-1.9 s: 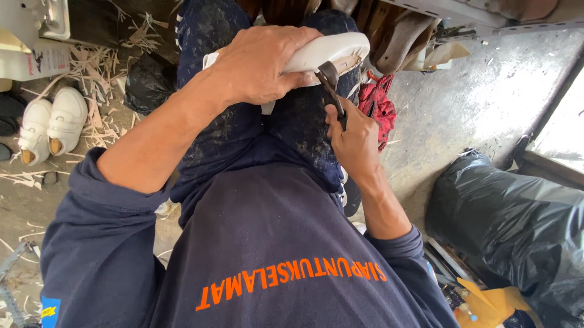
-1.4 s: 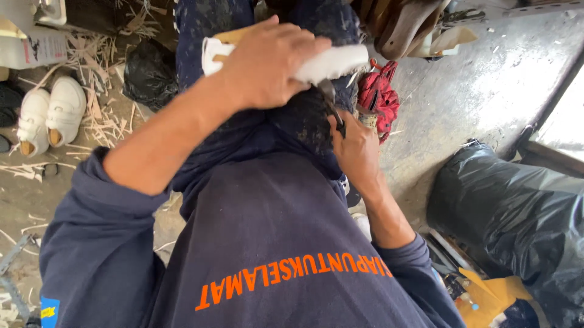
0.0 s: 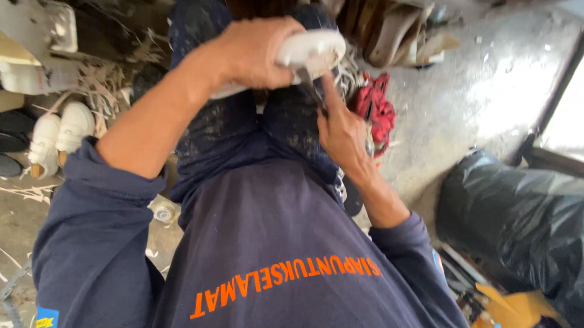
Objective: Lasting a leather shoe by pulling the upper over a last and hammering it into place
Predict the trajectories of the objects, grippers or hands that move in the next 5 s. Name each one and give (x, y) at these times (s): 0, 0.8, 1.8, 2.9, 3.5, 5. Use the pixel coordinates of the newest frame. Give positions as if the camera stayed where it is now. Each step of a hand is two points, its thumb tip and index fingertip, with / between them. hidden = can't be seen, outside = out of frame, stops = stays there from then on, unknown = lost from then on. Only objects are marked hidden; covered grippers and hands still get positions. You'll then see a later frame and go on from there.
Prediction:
dark metal lasting pincers: (314, 93) (339, 77) (332, 102) (323, 104) (326, 133) (327, 134)
left hand: (297, 75)/(300, 32) (305, 61)/(306, 35) unknown
right hand: (320, 105)/(322, 79) (346, 92)/(353, 92) (338, 117)/(349, 110) (326, 111)/(334, 111) (331, 136)/(339, 133) unknown

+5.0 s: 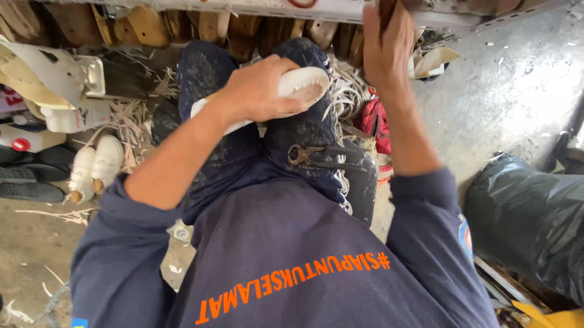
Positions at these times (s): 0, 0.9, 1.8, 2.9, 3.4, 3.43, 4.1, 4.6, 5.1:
white leather shoe on wooden last: (265, 97) (271, 105) (251, 108) (253, 107) (250, 116) (252, 117) (266, 115) (273, 115) (256, 111)
cobbler's hammer with wooden handle: hidden (348, 114) (338, 134) (345, 119) (375, 90) (372, 89) (372, 44) (372, 2) (372, 2)
left hand: (307, 101)/(296, 77) (296, 108)/(298, 77) (305, 120)/(285, 92) (305, 120)/(284, 96) (305, 134)/(288, 95) (306, 143)/(292, 97) (259, 151)/(237, 130) (265, 169)/(237, 108) (252, 126)/(261, 103)

